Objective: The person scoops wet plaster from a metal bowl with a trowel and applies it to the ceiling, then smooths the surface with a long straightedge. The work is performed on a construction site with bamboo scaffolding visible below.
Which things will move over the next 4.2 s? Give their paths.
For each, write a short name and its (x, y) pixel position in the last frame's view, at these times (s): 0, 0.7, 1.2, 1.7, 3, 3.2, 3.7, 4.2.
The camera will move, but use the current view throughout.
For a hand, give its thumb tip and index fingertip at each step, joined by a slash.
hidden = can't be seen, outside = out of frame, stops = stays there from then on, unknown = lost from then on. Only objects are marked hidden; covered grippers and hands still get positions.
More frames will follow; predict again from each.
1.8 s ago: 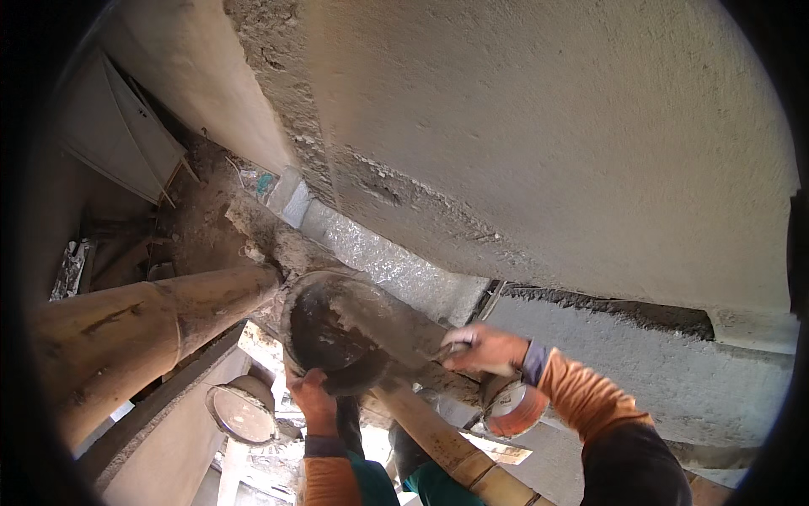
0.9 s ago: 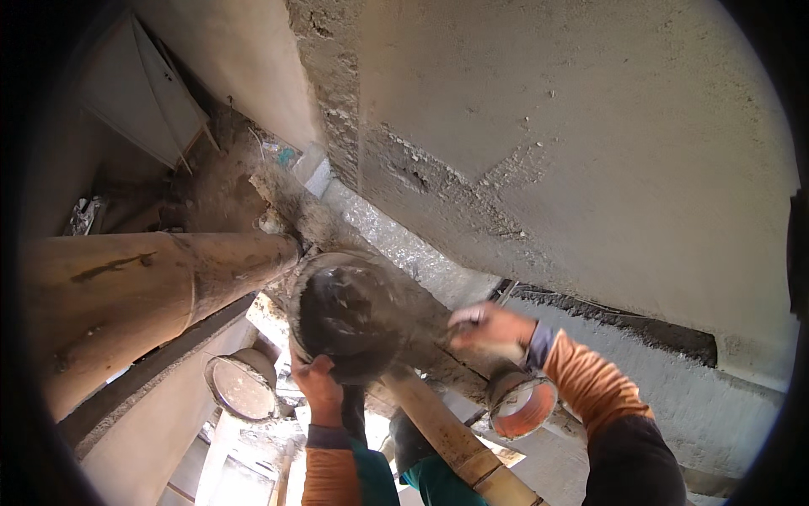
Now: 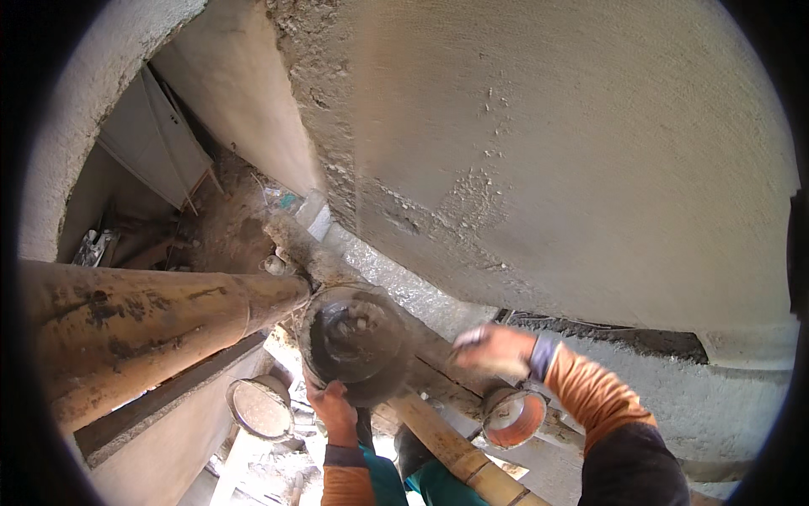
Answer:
grey plaster bucket: (354, 344) (346, 349) (337, 360) (347, 355) (341, 375) (356, 365) (341, 363) (329, 367)
steel trowel with wooden handle: (415, 348) (392, 346) (429, 240) (396, 348) (408, 323) (398, 347) (530, 97) (362, 352)
left hand: (339, 386)/(322, 356) (333, 386)/(310, 359) (322, 399)/(307, 378) (338, 391)/(325, 367) (324, 411)/(305, 391) (338, 407)/(310, 376) (323, 407)/(293, 373) (321, 399)/(301, 371)
right hand: (459, 357)/(455, 350) (421, 369)/(424, 360) (474, 271)/(477, 270) (438, 362)/(433, 351) (457, 340)/(454, 333) (434, 374)/(430, 363) (574, 155)/(567, 160) (403, 368)/(407, 362)

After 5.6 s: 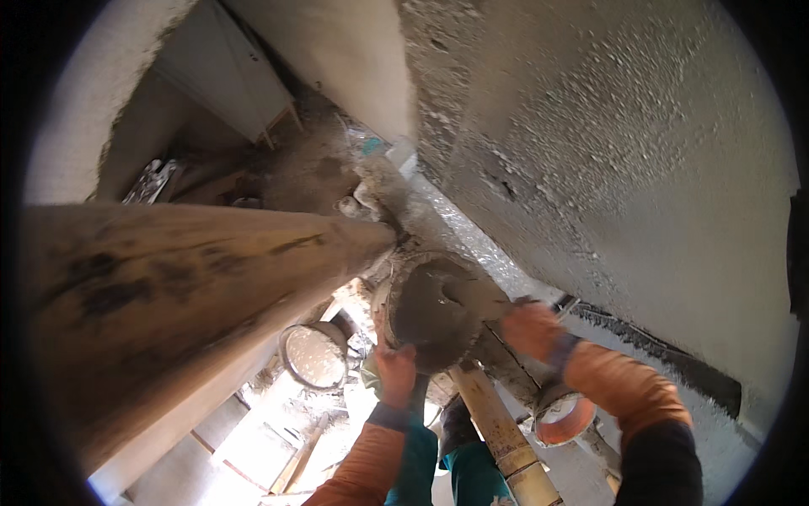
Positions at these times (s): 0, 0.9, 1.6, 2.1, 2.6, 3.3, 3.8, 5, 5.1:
grey plaster bucket: (430, 311) (415, 330) (403, 342) (427, 320) (418, 353) (424, 358) (436, 379) (456, 362) (443, 357)
steel trowel with wooden handle: (480, 300) (475, 317) (490, 103) (464, 330) (639, 114) (548, 128) (494, 379) (489, 412) (510, 394)
left hand: (408, 349)/(398, 322) (397, 362)/(386, 332) (375, 371)/(374, 348) (402, 359)/(385, 319) (387, 404)/(369, 364) (399, 408)/(378, 367) (405, 418)/(368, 372) (412, 413)/(408, 382) (406, 402)/(399, 377)
right hand: (512, 338)/(515, 330) (520, 332)/(516, 324) (506, 118)/(503, 131) (498, 360)/(499, 351) (684, 197)/(671, 197) (596, 175)/(600, 175) (540, 411)/(538, 391) (530, 438)/(523, 420) (552, 406)/(538, 404)

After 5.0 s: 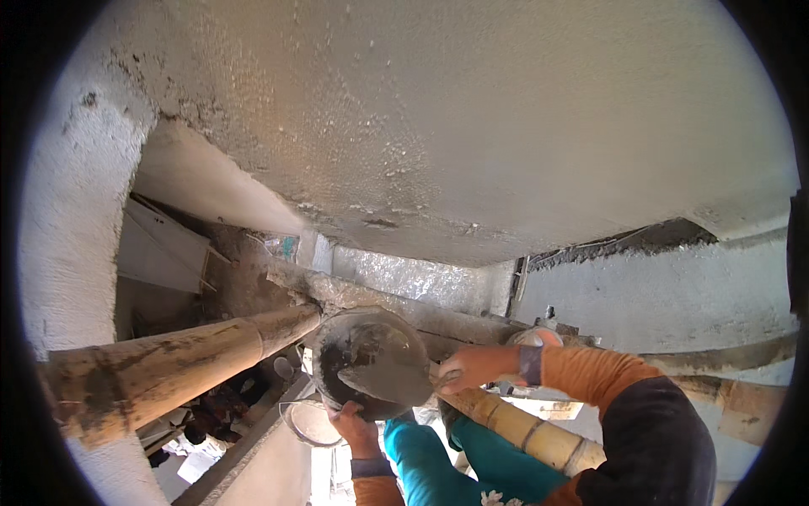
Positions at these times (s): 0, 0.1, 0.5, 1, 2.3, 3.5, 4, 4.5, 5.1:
grey plaster bucket: (367, 359) (369, 363) (385, 362) (379, 351) (394, 401) (371, 407) (381, 374) (391, 413) (410, 385)
steel trowel with wooden handle: (404, 381) (418, 365) (444, 317) (434, 330) (453, 370) (405, 52) (444, 362) hidden (455, 353)
left hand: (358, 405)/(343, 385) (360, 404)/(347, 389) (373, 394)/(352, 374) (367, 387)/(352, 363) (385, 437)/(347, 409) (360, 454)/(321, 431) (377, 419)/(349, 400) (372, 448)/(334, 419) (393, 433)/(353, 393)
right hand: (446, 386)/(443, 377) (452, 356)/(451, 360) (476, 323)/(481, 320) (478, 324)/(481, 323) (487, 398)/(485, 383) (517, 94)/(509, 113) (484, 401)/(482, 385) unknown

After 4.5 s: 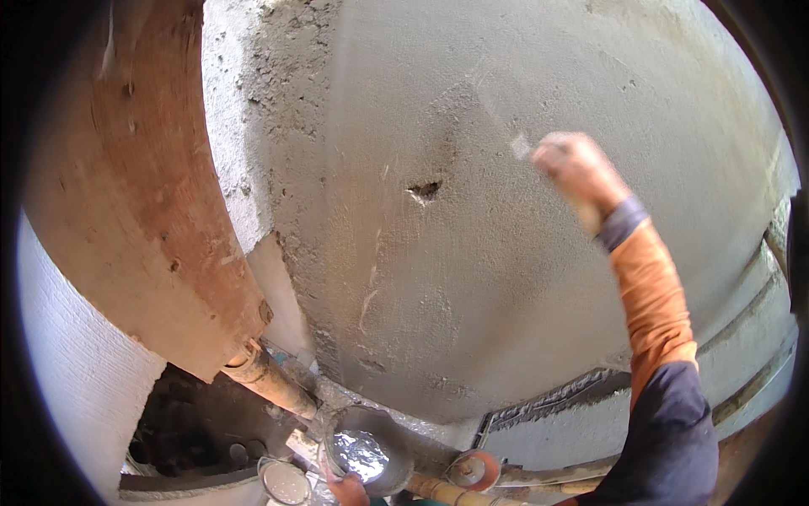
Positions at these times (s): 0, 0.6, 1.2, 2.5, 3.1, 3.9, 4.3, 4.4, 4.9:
grey plaster bucket: (368, 452) (383, 436) (345, 448) (367, 389) (365, 412) (371, 445) (379, 441) stops
steel trowel with wooden handle: (512, 135) (408, 443) (445, 376) (437, 446) (366, 439) (383, 454) stops
small plastic water scoop: (468, 471) (468, 471) (468, 471) (468, 471) (468, 471) (466, 473) (472, 483) (469, 478) (412, 460)
left hand: (351, 472)/(330, 450) (367, 461)/(348, 435) (324, 462)/(314, 445) (350, 377)/(360, 366) (348, 398)/(358, 390) (353, 431)/(353, 423) (362, 428)/(356, 422) (369, 424)/(361, 420) (370, 423)/(368, 425)
right hand: (538, 188)/(532, 193) (433, 457)/(436, 452) (452, 392)/(448, 395) (421, 427)/(423, 430) (375, 452)/(373, 455) (459, 476)/(459, 477) (475, 487)/(478, 484) (472, 482)/(475, 479) (419, 457)/(418, 456)

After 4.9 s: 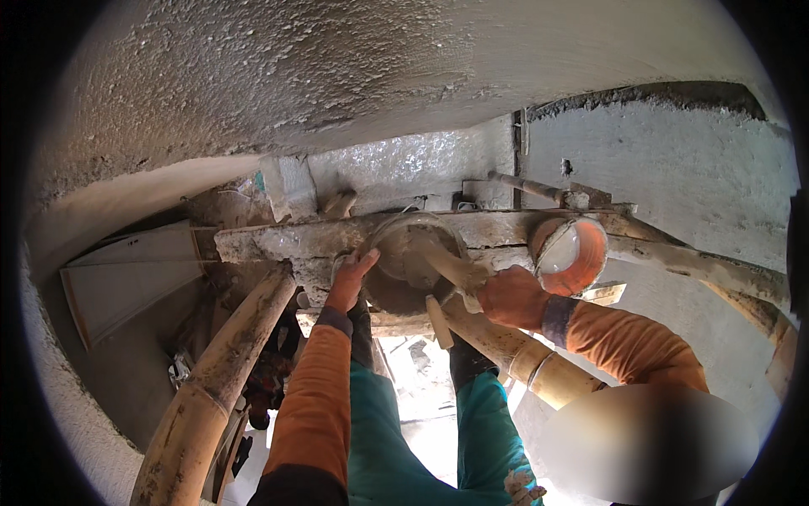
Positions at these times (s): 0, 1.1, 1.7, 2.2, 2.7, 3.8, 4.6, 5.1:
grey plaster bucket: (410, 262) (418, 234) (489, 197) (493, 186) (428, 213) (469, 202) (444, 191) (454, 215)
steel trowel with wooden handle: (425, 285) (472, 264) (527, 171) (523, 180) (515, 191) (681, 134) (608, 107) (485, 236)
small plastic water scoop: (475, 286) (555, 252) stops
left hand: (373, 252)/(374, 245) (364, 291)/(347, 262) (464, 238)/(437, 200) (471, 225)/(443, 191) (405, 257)/(384, 232) (451, 241)/(429, 215) (430, 228)/(410, 204) (442, 261)/(405, 232)
right hand: (489, 303)/(486, 299) (531, 310)/(535, 273) (587, 211)/(586, 195) (567, 201)/(567, 196) (582, 199)/(575, 192) (707, 178)/(705, 177) (641, 150)/(641, 153) (536, 253)/(531, 242)

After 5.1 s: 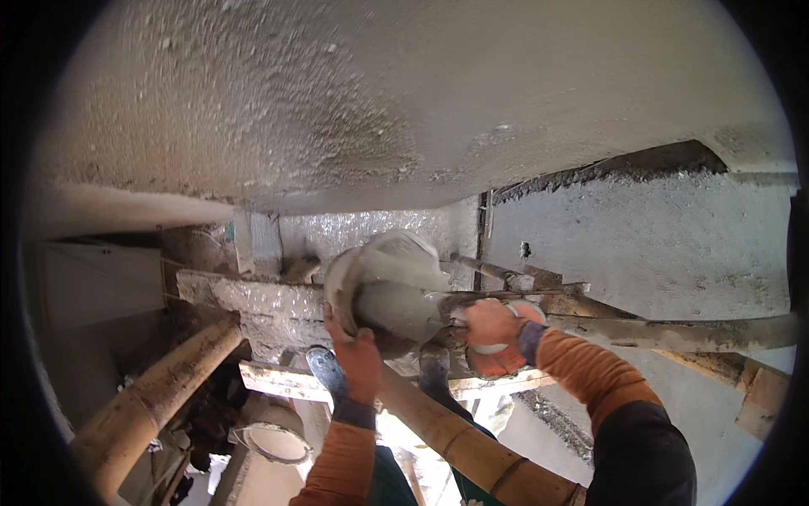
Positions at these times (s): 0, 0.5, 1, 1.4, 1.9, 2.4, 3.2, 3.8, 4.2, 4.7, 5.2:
grey plaster bucket: (383, 291) (355, 308) (340, 319) (319, 335) (275, 343) (328, 342) (399, 343) (408, 336) (488, 332) (430, 340) (465, 332)
steel trowel with wooden handle: (421, 314) (479, 271) (415, 314) (395, 320) (325, 288) (369, 327) (452, 337) (730, 211) (515, 326) (718, 233) (531, 354)
left hand: (367, 333)/(337, 302) (336, 354)/(322, 336) (331, 370)/(302, 340) (323, 383)/(290, 360) (278, 386)/(254, 366) (324, 394)/(285, 368) (381, 409)/(335, 369) (382, 400)/(346, 359) (453, 402)/(399, 351) (403, 395)/(372, 354) (435, 393)/(395, 345)
right hand: (462, 332)/(459, 322) (543, 304)/(545, 295) (470, 311)/(473, 300) (461, 349)/(466, 325) (365, 288)/(373, 276) (412, 360)/(416, 345) (494, 374)/(503, 365) (741, 259)/(731, 258) (546, 369)/(545, 359) (737, 286)/(729, 276) (577, 378)/(567, 369)

